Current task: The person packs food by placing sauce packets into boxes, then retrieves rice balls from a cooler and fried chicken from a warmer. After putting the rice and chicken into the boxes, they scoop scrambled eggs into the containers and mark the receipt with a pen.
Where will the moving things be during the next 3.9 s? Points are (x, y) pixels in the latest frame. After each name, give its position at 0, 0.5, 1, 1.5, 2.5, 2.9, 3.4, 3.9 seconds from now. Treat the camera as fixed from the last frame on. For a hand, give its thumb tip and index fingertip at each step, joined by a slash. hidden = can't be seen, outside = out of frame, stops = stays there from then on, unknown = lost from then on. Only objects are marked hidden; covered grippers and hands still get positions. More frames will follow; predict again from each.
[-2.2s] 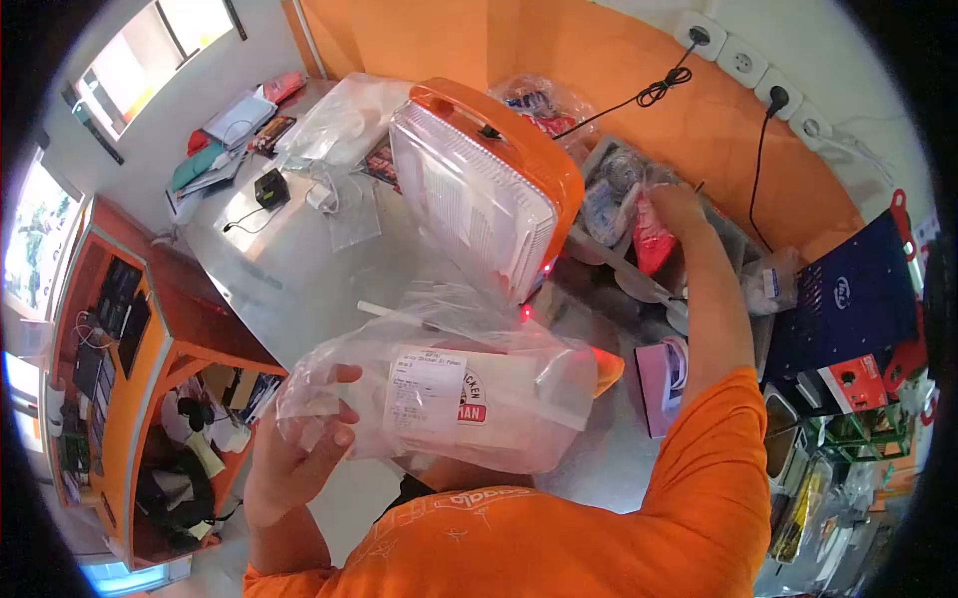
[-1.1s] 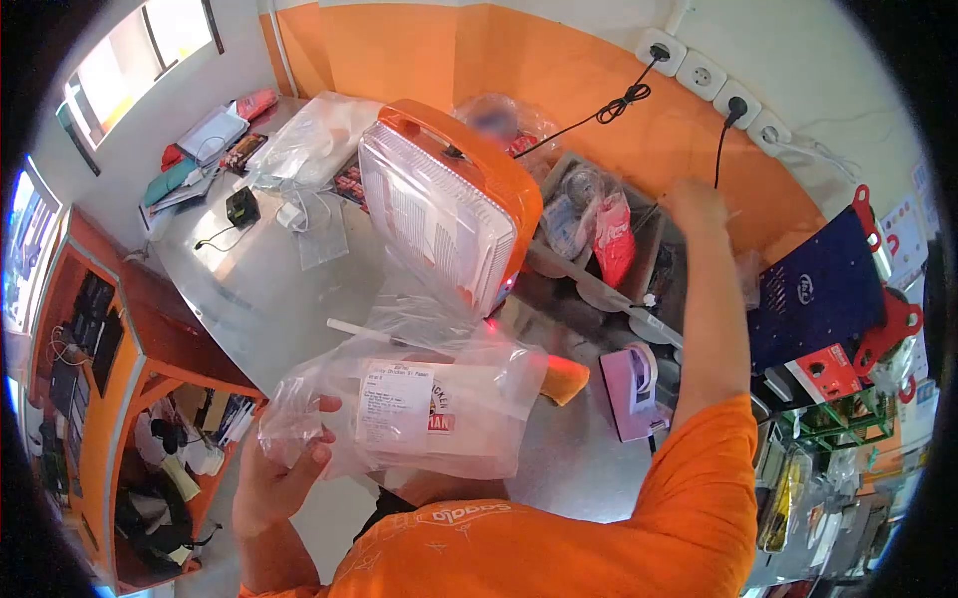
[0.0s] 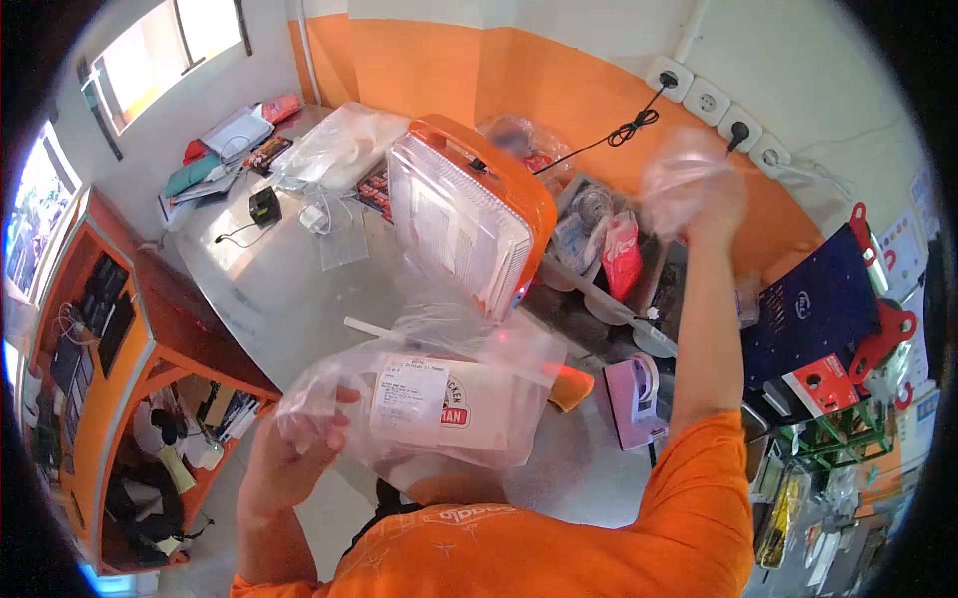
food boxes in clear plastic bag: (434, 399) (337, 433) (373, 415) (367, 426) (440, 490) (451, 490) (440, 472) (487, 492)
small clear plastic bag: (681, 179) (355, 357) hidden hidden hidden hidden hidden hidden
left hand: (338, 428)/(343, 406) (263, 373)/(280, 342) (264, 392)/(279, 361) (293, 365)/(302, 319) (474, 448)/(479, 417) (507, 475)/(503, 450) (497, 508)/(487, 446) (502, 493)/(488, 440)
right hand: (704, 171)/(703, 158) (356, 376)/(359, 366) (372, 383)/(377, 374) (433, 409)/(469, 385) (407, 464)/(379, 442) (471, 504)/(464, 446) (449, 517)/(429, 463) (433, 519)/(438, 464)

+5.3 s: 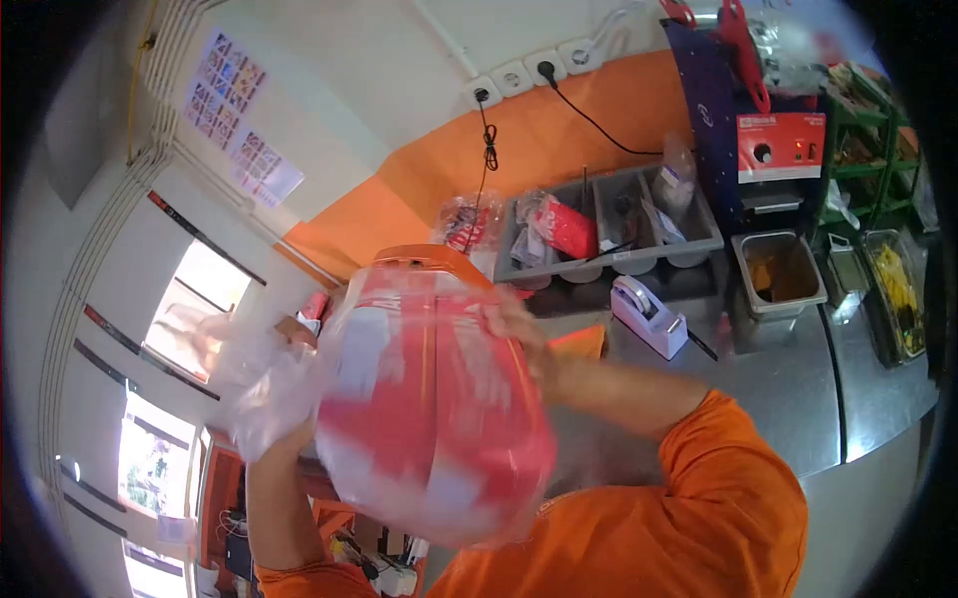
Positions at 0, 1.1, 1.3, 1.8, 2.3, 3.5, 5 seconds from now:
food boxes in clear plastic bag: (419, 401) (521, 439) (518, 441) (519, 441) (518, 435) (509, 445) (351, 394)
left hand: (306, 347)/(305, 329) (490, 426)/(488, 415) (487, 446)/(487, 422) (477, 433)/(474, 427) (477, 426)/(485, 424) (473, 451)/(480, 435) (335, 458)/(308, 447)
right hand: (518, 434)/(499, 343) (604, 217)/(598, 214) (535, 299)/(535, 297) (505, 421)/(495, 411) (478, 454)/(460, 446) (497, 422)/(498, 422) (451, 518)/(457, 513)

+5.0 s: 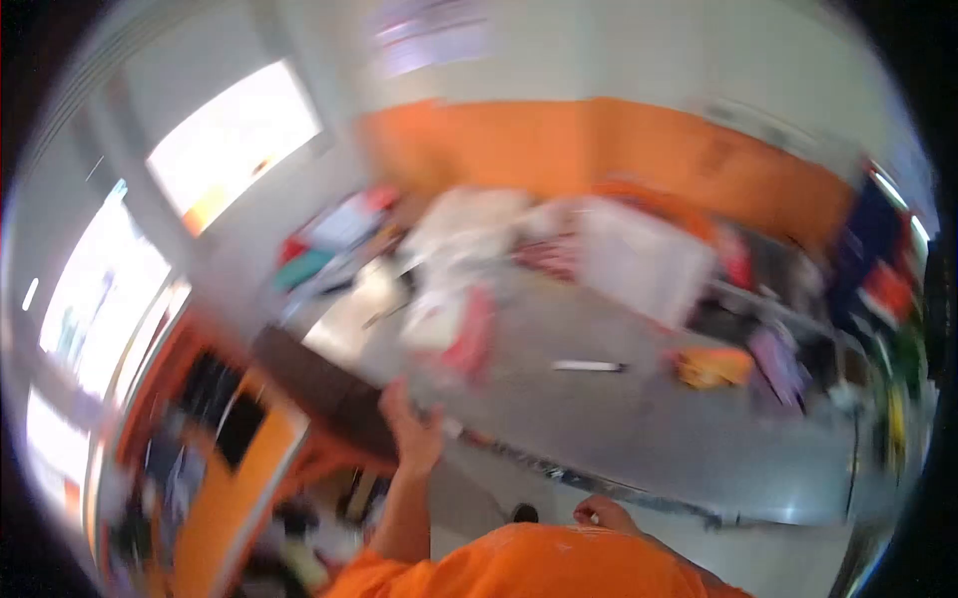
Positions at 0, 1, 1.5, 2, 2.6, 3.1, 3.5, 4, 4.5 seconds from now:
white order receipt: hidden (110, 476) (119, 475) (125, 480) hidden hidden hidden (114, 472) (155, 452)
left hand: (439, 406)/(401, 377) (108, 478)/(106, 492) (128, 481)/(123, 488) (142, 494)/(135, 497) (178, 435)/(162, 429) (229, 384)/(214, 375) (147, 426)/(138, 428) (112, 477)/(111, 491) (159, 471)/(159, 466)
right hand: (580, 515)/(581, 509) (258, 490)/(260, 487) (280, 487)/(280, 484) (282, 496)/(283, 493) (336, 400)/(340, 389) (439, 314)/(456, 297) (465, 309)/(474, 296) (357, 358)/(375, 354) (272, 478)/(272, 472)

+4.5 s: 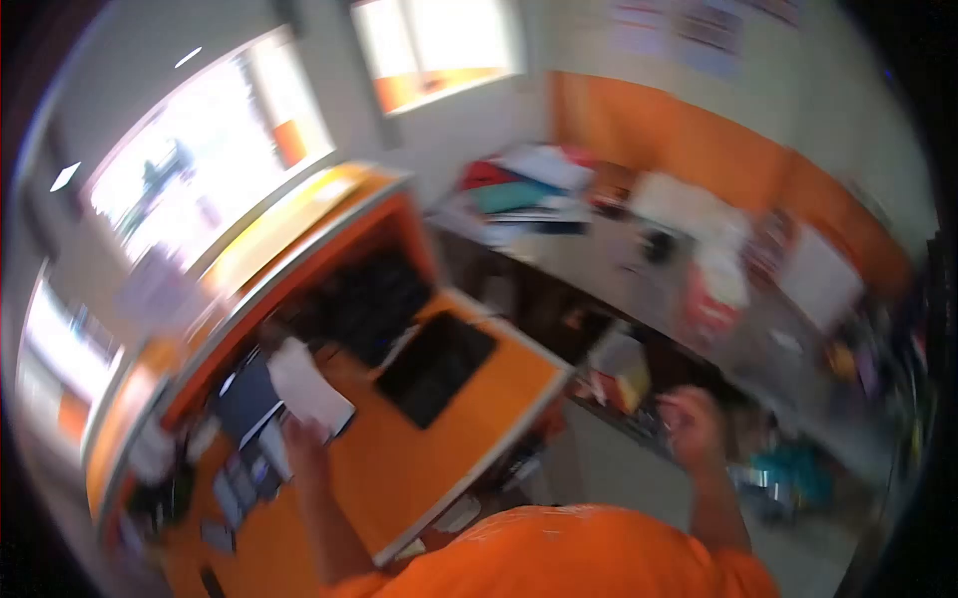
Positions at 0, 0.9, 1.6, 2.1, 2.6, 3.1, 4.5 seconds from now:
white order receipt: (308, 387) (852, 501) (877, 397) (875, 412) (872, 410) (813, 376) (722, 284)
left hand: (315, 422)/(310, 412) (865, 481)/(868, 479) (878, 383)/(875, 382) (875, 402)/(872, 395) (864, 404)/(861, 395) (803, 365)/(801, 359) (724, 267)/(717, 264)
right hand: (667, 411)/(668, 403) (836, 523)/(834, 518) (881, 374)/(877, 379) (877, 392)/(875, 398) (887, 405)/(886, 405) (837, 367)/(829, 365) (753, 261)/(752, 255)

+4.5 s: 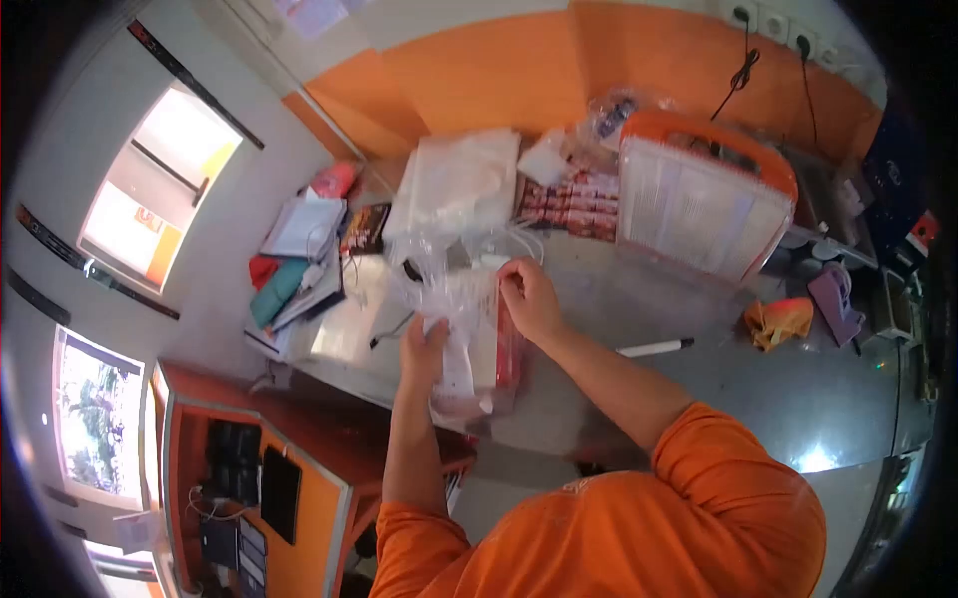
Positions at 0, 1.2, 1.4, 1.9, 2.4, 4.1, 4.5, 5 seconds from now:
left hand: (444, 325)/(441, 318) (777, 375)/(772, 358) unknown
right hand: (499, 286)/(494, 274) (817, 579)/(816, 573) unknown

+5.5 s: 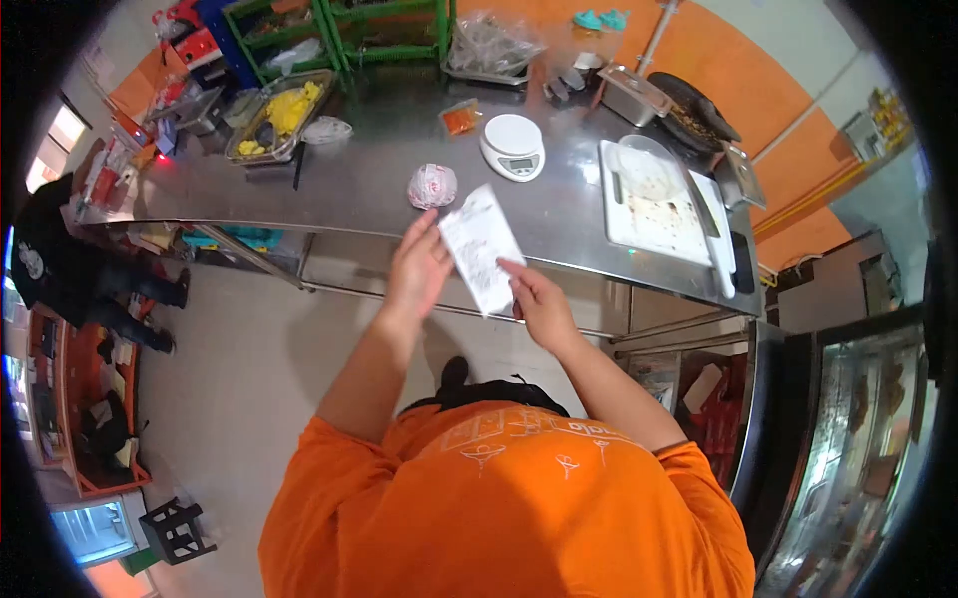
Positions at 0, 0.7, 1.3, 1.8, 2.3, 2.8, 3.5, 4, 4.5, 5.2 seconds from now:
white order receipt with torn top: (482, 250) (482, 195) (484, 205) stops
red and white cardboard food box: (652, 592) (652, 592) (652, 592) (652, 592) (652, 592) (654, 593) (645, 581) (633, 516) (466, 518) (355, 467)
left hand: (431, 228)/(435, 213) (466, 247)/(473, 226) (500, 324)/(502, 319) (490, 460)/(483, 449) (507, 529)/(509, 518) (518, 510)/(517, 506) (529, 508)/(527, 500) (618, 502)/(614, 472) (415, 513)/(403, 472) (321, 479)/(326, 439)
right hand: (514, 281)/(501, 266) (508, 227)/(522, 201) (594, 428)/(589, 423) (596, 551)/(594, 550) (654, 558)/(657, 559) (656, 579)/(662, 588) (654, 579)/(661, 580) (623, 565)/(626, 555) (501, 558)/(480, 543) (364, 431)/(348, 403)

